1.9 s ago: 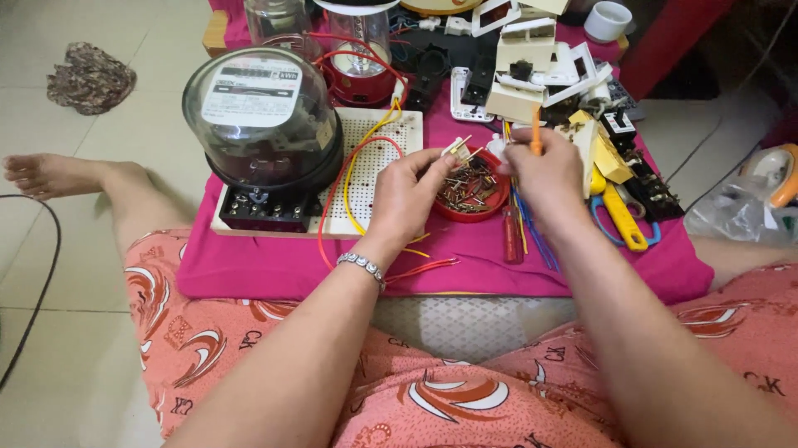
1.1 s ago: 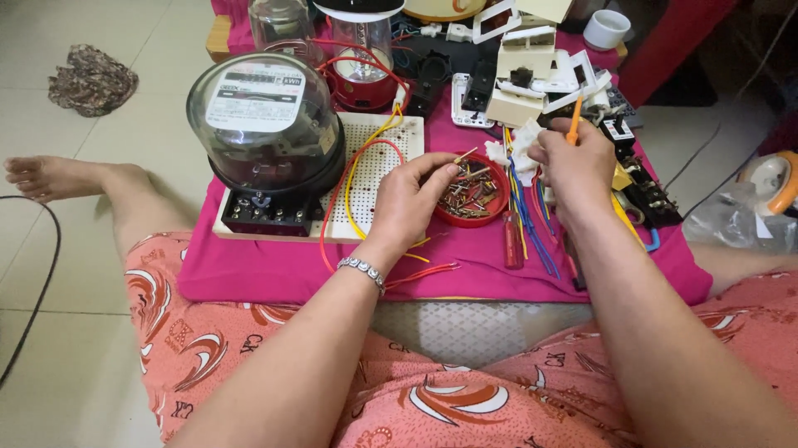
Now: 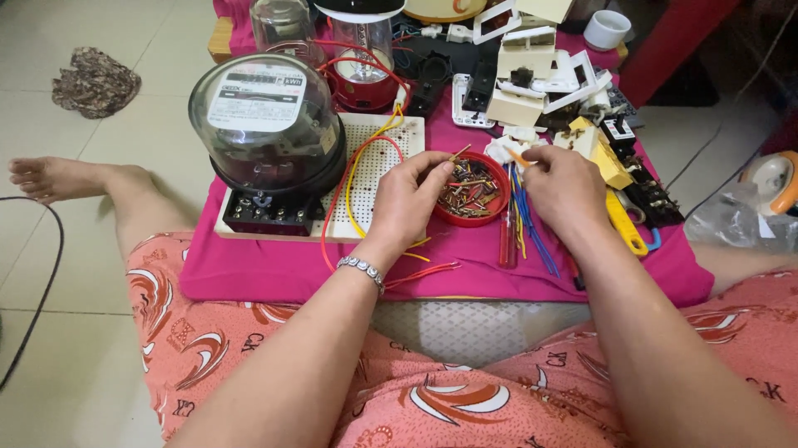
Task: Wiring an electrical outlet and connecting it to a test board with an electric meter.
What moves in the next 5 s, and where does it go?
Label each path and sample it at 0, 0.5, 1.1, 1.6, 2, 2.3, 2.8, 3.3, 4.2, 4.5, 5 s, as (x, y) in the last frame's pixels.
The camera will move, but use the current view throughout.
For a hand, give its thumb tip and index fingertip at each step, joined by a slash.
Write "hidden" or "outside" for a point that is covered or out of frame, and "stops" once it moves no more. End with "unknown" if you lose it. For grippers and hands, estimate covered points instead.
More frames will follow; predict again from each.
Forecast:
red-handled long screwdriver: (507, 221) (507, 221) (520, 228) (576, 242) (558, 221) (558, 214) (543, 224) (548, 231) (553, 238) (556, 234) (564, 229)
small orange screwdriver: (517, 158) (529, 169) (544, 176) stops
brass plug pin: (460, 152) (462, 154) (462, 155) (463, 156) (463, 158) (463, 163) (425, 131) (432, 132) (439, 137) stops
left hand: (448, 168)/(454, 161) (449, 169)/(456, 161) (449, 170)/(456, 158) (447, 170)/(456, 159) (448, 172)/(459, 157) (455, 173)/(461, 164) (416, 138)/(427, 142) (424, 142)/(431, 145) (431, 146)/(434, 151) stops
right hand: (536, 173)/(525, 159) (531, 179)/(527, 167) (510, 225)/(522, 230) (581, 253)/(565, 227) (534, 249)/(531, 225) (537, 233)/(521, 221) (524, 242)/(507, 229) (528, 243)/(508, 230) (533, 248)/(515, 236) (530, 253)/(515, 231) (530, 253)/(525, 226)

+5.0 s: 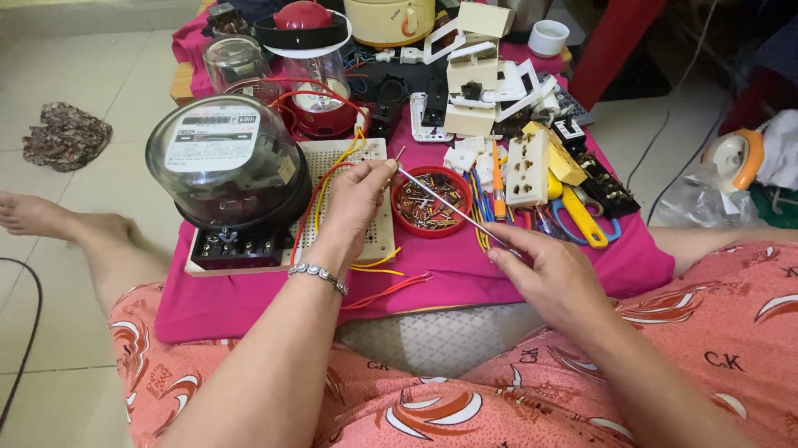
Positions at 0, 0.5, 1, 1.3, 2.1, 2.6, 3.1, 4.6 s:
brass plug pin: (399, 154) (404, 159) (415, 167) (415, 168) (418, 167) (419, 166) (417, 166) (421, 172)
left hand: (395, 165)/(398, 171) (400, 171)/(403, 174) (408, 177)/(411, 177) (408, 177)/(410, 177) (409, 179)/(415, 175) stops
right hand: (494, 256)/(488, 230) (497, 268)/(490, 245) (500, 263)/(496, 259) (499, 259)/(489, 250) (495, 254)/(496, 244) (494, 252)/(497, 244) (495, 249)/(484, 249) (488, 250)/(478, 267)

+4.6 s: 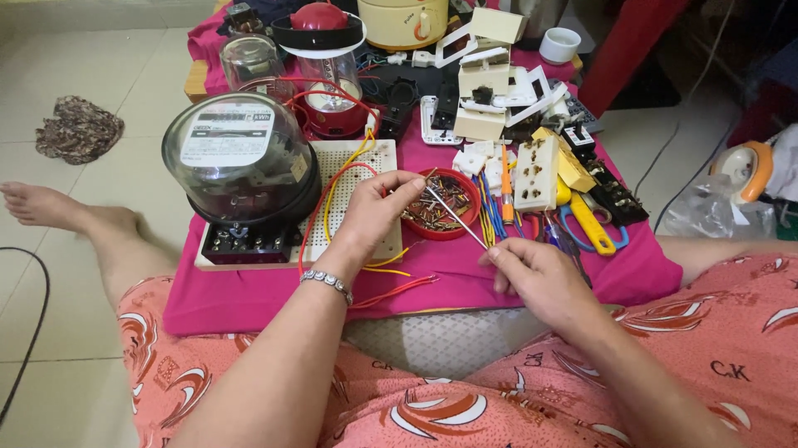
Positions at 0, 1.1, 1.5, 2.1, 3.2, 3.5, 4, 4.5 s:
red-handled long screwdriver: (486, 248) (516, 240) (516, 245) (502, 248) (482, 246) (481, 248) (483, 248) (485, 259)
brass plug pin: (430, 174) (428, 181) (422, 184) (412, 189) (421, 169) stops
left hand: (422, 185)/(427, 181) (422, 194)/(421, 185) (433, 205)/(433, 194) (421, 205)/(420, 180) (412, 181)/(417, 176) stops
right hand: (496, 253)/(485, 270) (511, 246)/(501, 231) (510, 238)/(498, 229) (495, 247)/(486, 238) (489, 257)/(479, 244) (489, 258)/(480, 246) (490, 258)/(480, 247) (490, 259)/(472, 256)

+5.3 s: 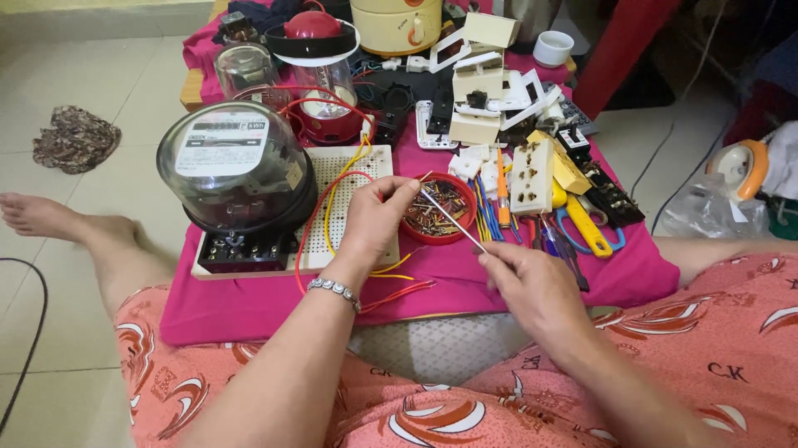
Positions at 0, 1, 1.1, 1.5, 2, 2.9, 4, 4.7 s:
red-handled long screwdriver: (484, 250) (480, 246) (482, 246) (489, 247) (496, 252) (495, 247) (523, 219) (508, 227)
left hand: (415, 187)/(421, 189) (420, 192)/(425, 190) (420, 193)/(425, 189) (425, 193)/(426, 188) (428, 198)/(427, 188) (428, 199)/(427, 191) (425, 206)/(425, 196) (425, 223)/(429, 185)
right hand: (482, 261)/(474, 251) (487, 255)/(480, 259) (488, 257)/(483, 254) (488, 257)/(491, 254) (489, 264)/(493, 254) (495, 258)/(495, 259) (526, 226)/(513, 236) (510, 233)/(501, 242)

